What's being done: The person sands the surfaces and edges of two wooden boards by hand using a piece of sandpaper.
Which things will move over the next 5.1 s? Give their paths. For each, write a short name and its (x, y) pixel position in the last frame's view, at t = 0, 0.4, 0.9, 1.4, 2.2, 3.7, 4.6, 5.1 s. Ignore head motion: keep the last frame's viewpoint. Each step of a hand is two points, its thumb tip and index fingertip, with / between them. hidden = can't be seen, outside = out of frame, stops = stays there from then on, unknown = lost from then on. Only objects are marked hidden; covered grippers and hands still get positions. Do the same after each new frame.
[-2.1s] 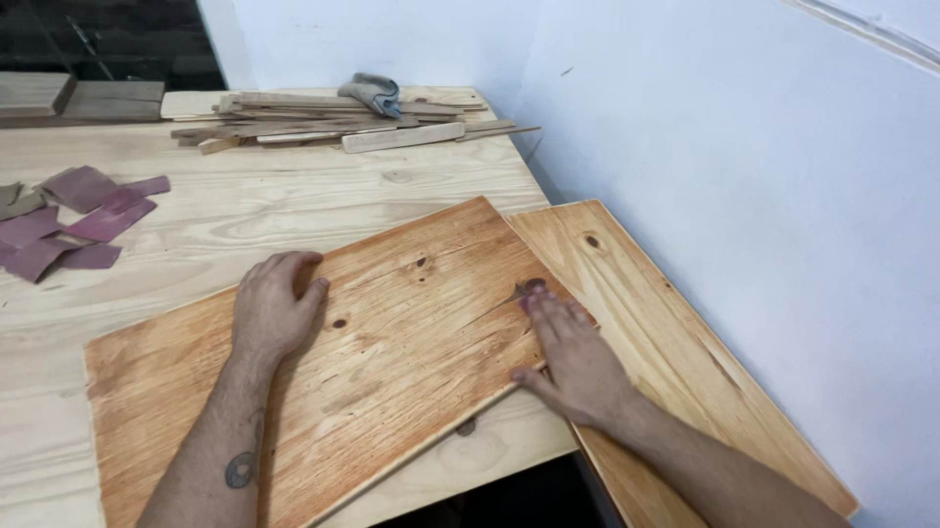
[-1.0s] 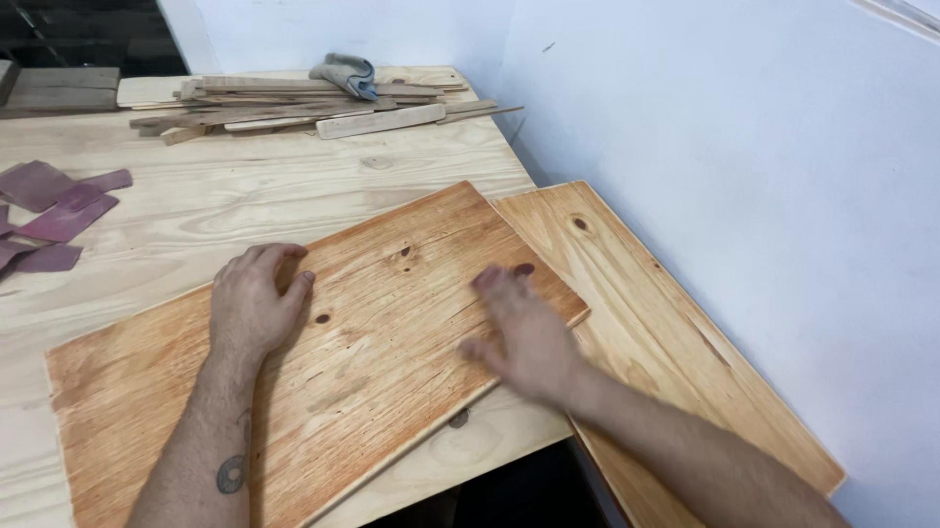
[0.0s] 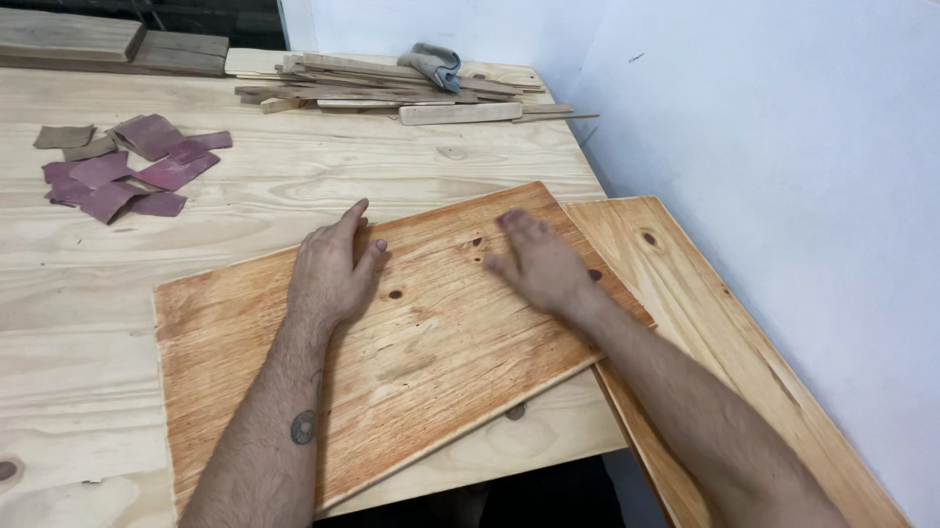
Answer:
small purple sandpaper piece: (508, 221) (411, 361) (476, 220) (450, 202) (347, 302) (584, 325) (557, 232) (493, 280)
left hand: (380, 243)/(365, 205) (383, 237)/(369, 207) (367, 234)/(368, 214) (354, 235)/(367, 218) (326, 219)/(338, 215) (362, 245)/(371, 245) (374, 256)/(377, 249) (372, 246)/(380, 244)
right hand: (485, 262)/(500, 222) (405, 503)/(401, 369) (434, 270)/(465, 219) (420, 244)/(442, 199) (337, 426)/(335, 312) (559, 414)/(574, 327) (526, 283)/(550, 232) (475, 374)/(484, 283)

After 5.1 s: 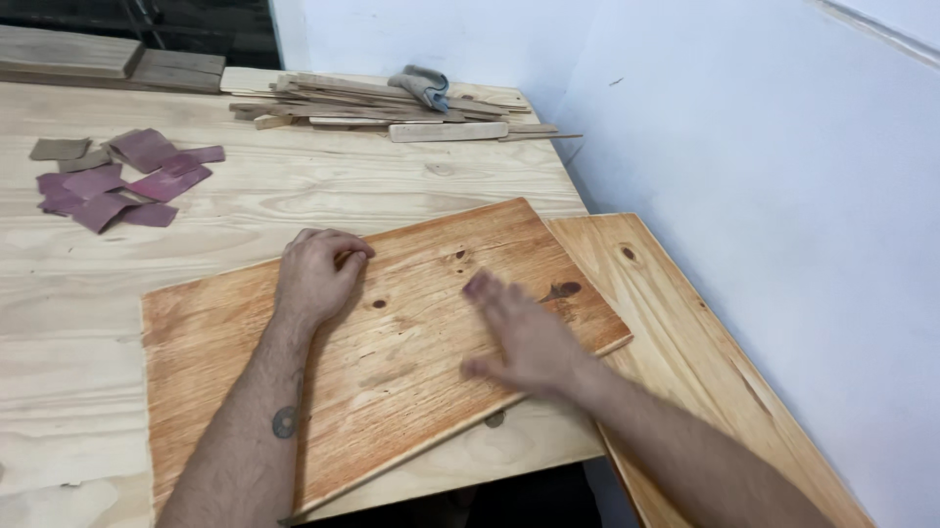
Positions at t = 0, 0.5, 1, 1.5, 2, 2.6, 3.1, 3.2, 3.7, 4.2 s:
small purple sandpaper piece: (479, 287) (370, 433) (398, 269) (533, 317) (534, 371) (469, 220) (337, 314) (369, 248) (393, 416) (546, 364)
left hand: (362, 255)/(370, 253) (328, 217)/(345, 229) (311, 210)/(341, 229) (350, 241)/(351, 244) (346, 247)/(348, 243) (341, 241)/(350, 238) (304, 226)/(321, 221) (303, 227)/(321, 224) (333, 240)/(340, 241) (341, 252)/(344, 245)
right hand: (461, 378)/(470, 291) outside/(366, 448) (395, 338)/(383, 274) (508, 382)/(527, 313) (504, 479)/(526, 372) (432, 270)/(460, 221) (345, 389)/(323, 319) (357, 298)/(358, 247) outside/(380, 426) (534, 494)/(538, 370)

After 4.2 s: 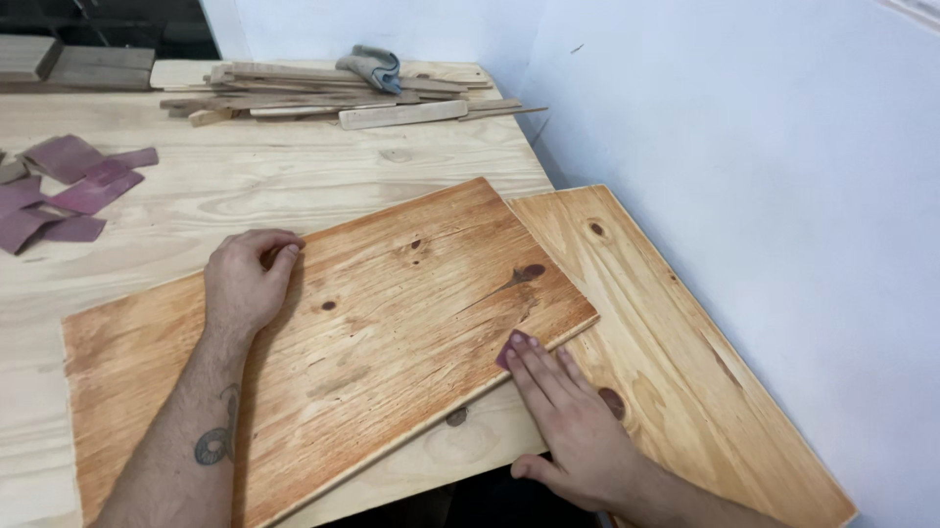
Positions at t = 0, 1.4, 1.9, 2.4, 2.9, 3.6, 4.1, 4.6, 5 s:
small purple sandpaper piece: (513, 351) (506, 235) (488, 211) (354, 263) (232, 355) (451, 312) (533, 303) (541, 295) (454, 300)
left hand: (294, 248)/(298, 241) (327, 253)/(325, 241) (318, 257)/(324, 243) (283, 219)/(296, 215) (202, 233)/(218, 187) (274, 235)/(284, 226) (311, 258)/(310, 242) (316, 261)/(316, 248) (327, 266)/(321, 250)
right hand: (505, 487)/(506, 358) (459, 278)/(503, 237) (452, 247)/(485, 208) (351, 331)/(345, 267) (261, 431)/(226, 365) (435, 403)/(445, 312) (519, 375)/(531, 298) (513, 363)/(537, 294) (444, 386)/(446, 302)

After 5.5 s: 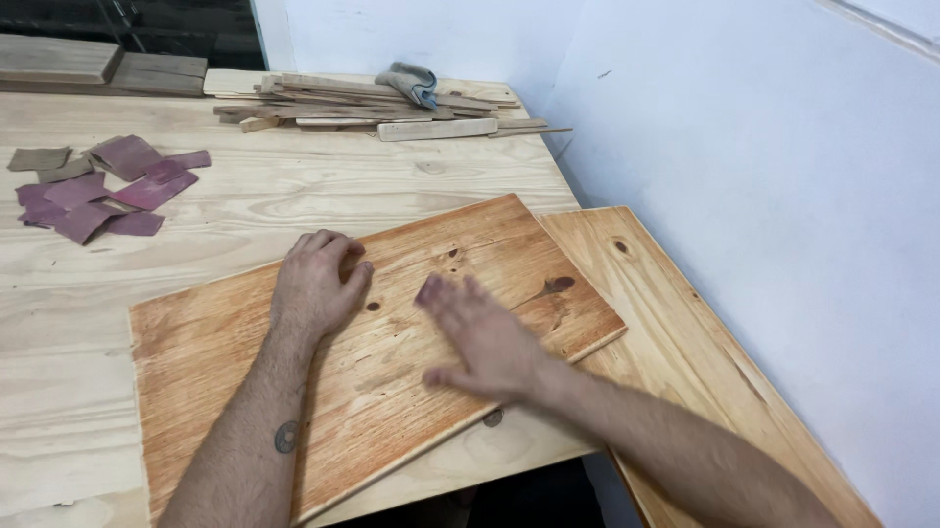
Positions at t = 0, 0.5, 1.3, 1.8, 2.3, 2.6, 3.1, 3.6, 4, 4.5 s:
small purple sandpaper piece: (432, 292) (572, 328) (535, 276) (445, 350) (359, 361) (431, 221) (494, 215) (443, 387) (562, 340) (540, 371)
left hand: (367, 267)/(361, 253) (363, 270)/(361, 257) (367, 267)/(364, 258) (354, 259)/(363, 254) (334, 245)/(344, 230) (324, 250)/(337, 230) (344, 254)/(348, 237) (349, 263)/(351, 245) stops
right hand: (419, 388)/(420, 298) (546, 376)/(564, 323) (510, 331)/(525, 276) (441, 463)/(434, 357) (360, 485)/(348, 366) (384, 256)/(422, 219) (456, 256)/(487, 215) (442, 516)/(429, 396) (525, 424)/(549, 341) (514, 492)/(527, 379)

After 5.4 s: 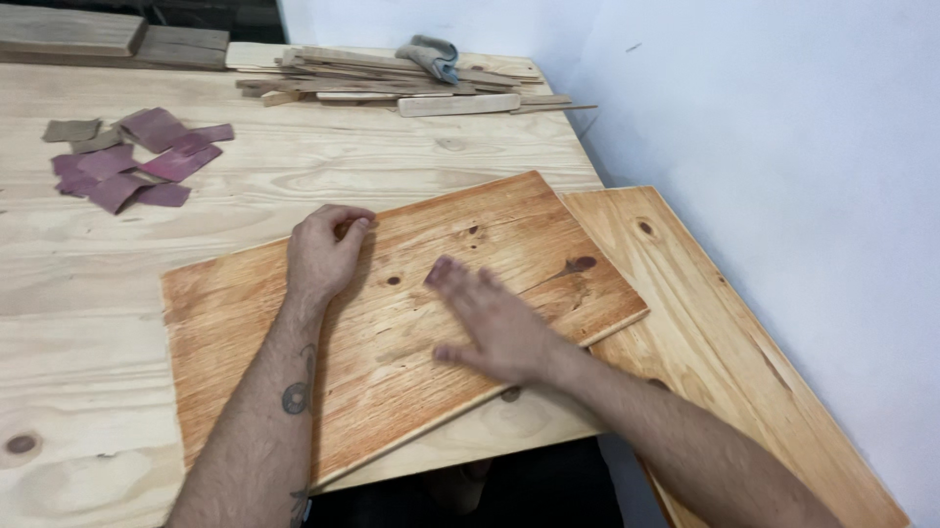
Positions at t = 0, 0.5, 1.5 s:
small purple sandpaper piece: (441, 273) (295, 319) (322, 410)
left hand: (366, 222)/(372, 216) (214, 181)/(249, 167) (295, 214)/(308, 208)
right hand: (428, 359)/(429, 279) (316, 420)/(284, 328) (366, 493)/(310, 427)

